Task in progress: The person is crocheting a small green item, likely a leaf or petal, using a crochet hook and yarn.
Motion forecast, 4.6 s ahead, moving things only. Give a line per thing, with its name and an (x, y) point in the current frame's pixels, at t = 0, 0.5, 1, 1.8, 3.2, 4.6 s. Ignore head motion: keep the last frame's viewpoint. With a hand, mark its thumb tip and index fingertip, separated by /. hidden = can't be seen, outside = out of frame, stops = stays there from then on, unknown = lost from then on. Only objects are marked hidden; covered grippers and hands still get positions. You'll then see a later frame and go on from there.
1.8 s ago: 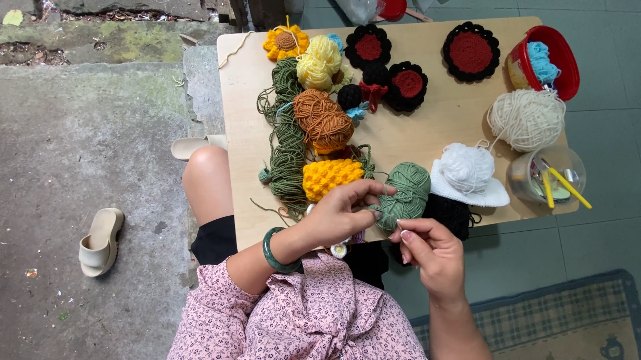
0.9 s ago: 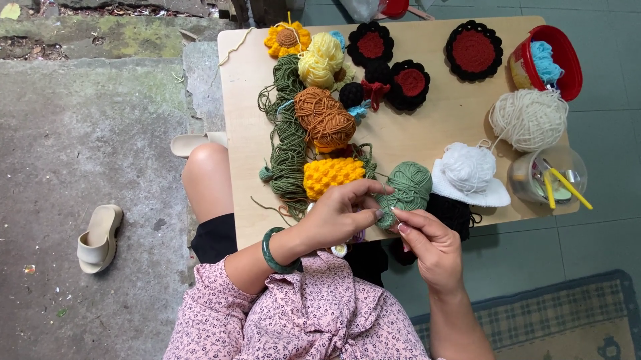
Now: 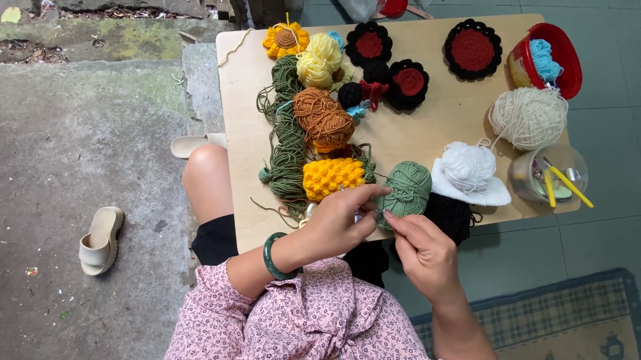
left hand: (371, 216)/(389, 191) (374, 214)/(387, 186) (370, 214)/(385, 187) (380, 208)/(390, 188) (372, 207)/(388, 178) (377, 208)/(383, 175)
right hand: (401, 230)/(386, 216) (398, 227)/(392, 214) (396, 227)/(387, 210) (391, 218)/(387, 203) (395, 227)/(385, 210) (391, 223)/(394, 206)

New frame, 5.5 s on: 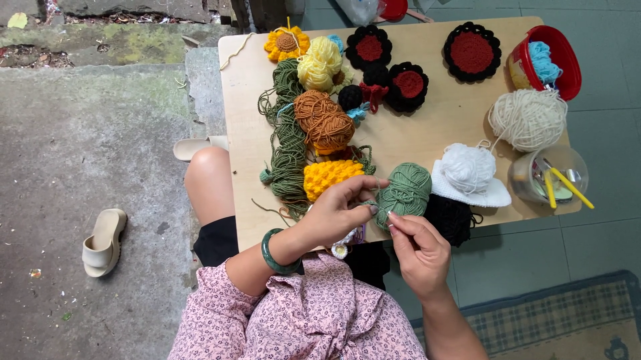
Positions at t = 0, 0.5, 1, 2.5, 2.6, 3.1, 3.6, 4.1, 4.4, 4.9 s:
yellow-handled crochet hook: (392, 222) (403, 241) (399, 227) (389, 213) (388, 213) (389, 215) (389, 231) (392, 218) (390, 213) (393, 221)
right hand: (393, 227)/(390, 218) (401, 227)/(395, 209) (399, 226)/(394, 210) (392, 218)/(385, 202) (392, 219)/(383, 202) (392, 215)/(383, 200) (391, 214)/(391, 198) (390, 218)/(392, 203) (392, 219)/(386, 204) (395, 224)/(387, 209)

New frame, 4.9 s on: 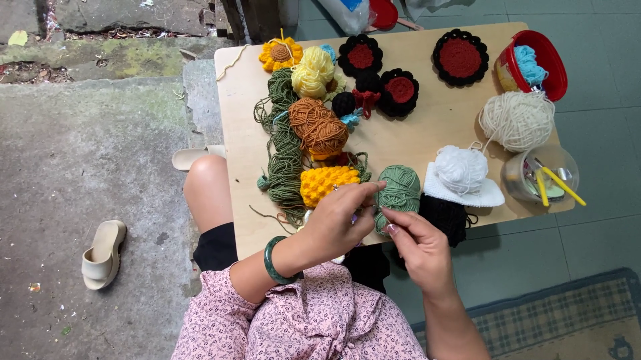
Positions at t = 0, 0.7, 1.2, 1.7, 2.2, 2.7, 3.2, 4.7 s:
yellow-handled crochet hook: (388, 222) (384, 221) (387, 219) (387, 220) (400, 241) (394, 228) (391, 226) (383, 216)
left hand: (372, 207)/(383, 187) (372, 215)/(391, 195) (377, 210)/(382, 179) (372, 213)/(380, 184) (378, 216)/(387, 190) (375, 218)/(382, 196) (374, 224)/(382, 203) (372, 211)/(380, 192)

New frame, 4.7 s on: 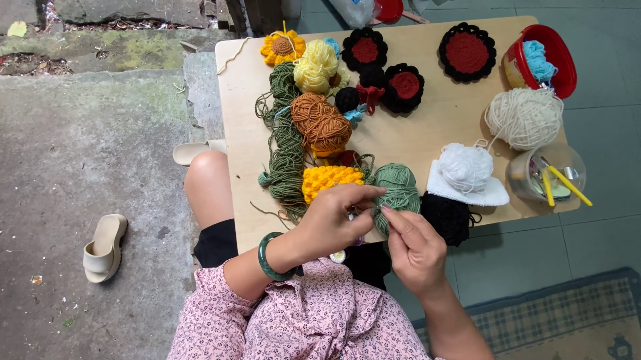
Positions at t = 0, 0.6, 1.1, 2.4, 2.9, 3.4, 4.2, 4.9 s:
yellow-handled crochet hook: (386, 216) (388, 222) (384, 231) (399, 237) (394, 222) (386, 216) (383, 209) (387, 228)

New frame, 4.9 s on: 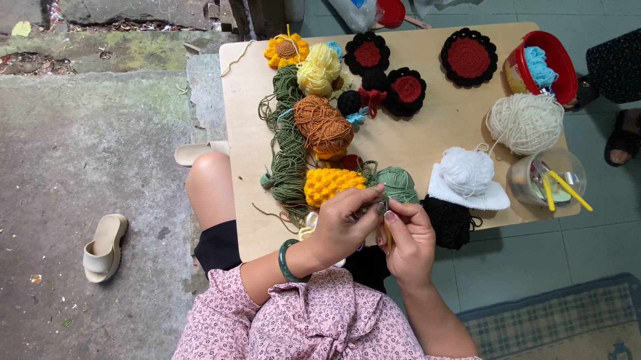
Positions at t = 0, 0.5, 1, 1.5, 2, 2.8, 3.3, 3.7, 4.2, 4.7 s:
yellow-handled crochet hook: (388, 230) (386, 212) (391, 224) (388, 220) (390, 215) (395, 223) (397, 226) (394, 220) (389, 216) (386, 214)
left hand: (380, 205)/(384, 190) (374, 204)/(379, 185) (376, 206)/(386, 191) (377, 213)/(389, 199) (378, 207)/(384, 183) (375, 208)/(386, 193) (386, 217)/(390, 198) (379, 212)/(386, 199) (377, 209)/(384, 197) (377, 203)/(385, 195)
right hand: (389, 215)/(388, 202) (390, 216)/(384, 202) (396, 228)/(390, 210) (390, 221)/(385, 209) (390, 217)/(393, 201) (396, 227)/(391, 219) (398, 225)/(393, 206) (399, 226)/(390, 212) (397, 223)/(384, 211) (388, 216)/(383, 204)

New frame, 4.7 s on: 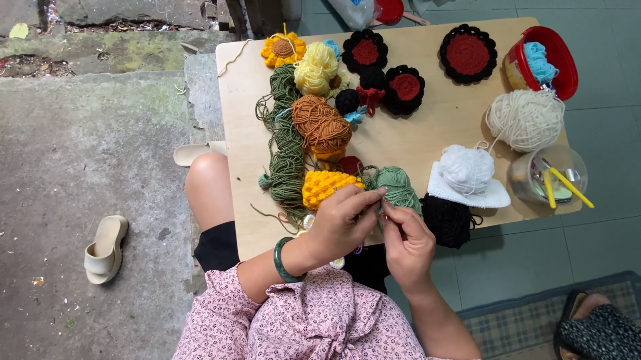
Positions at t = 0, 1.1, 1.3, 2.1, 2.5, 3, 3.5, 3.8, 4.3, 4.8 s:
yellow-handled crochet hook: (385, 214) (387, 215) (386, 213) (409, 217) (408, 212) (391, 230) (389, 212) (388, 212) (392, 219) (398, 235)
small green crochet piece: (380, 209) (380, 208) (378, 208) (393, 211) (398, 199) (388, 203) (380, 203) (378, 202) (376, 203) (383, 215)
left hand: (376, 204)/(383, 195) (380, 207)/(382, 190) (376, 206)/(381, 188) (384, 209)/(391, 195) (399, 200)/(415, 178) (383, 204)/(396, 190) (377, 200)/(379, 174) (377, 199)/(380, 174) (375, 201)/(384, 177) (382, 214)/(391, 187)
right hand: (387, 216)/(382, 204) (388, 218)/(389, 203) (389, 218)/(384, 203) (409, 220)/(406, 201) (409, 216)/(408, 198) (396, 204)/(394, 195) (392, 211)/(392, 202) (392, 212)/(390, 204) (394, 220)/(389, 214) (395, 224)/(391, 203)

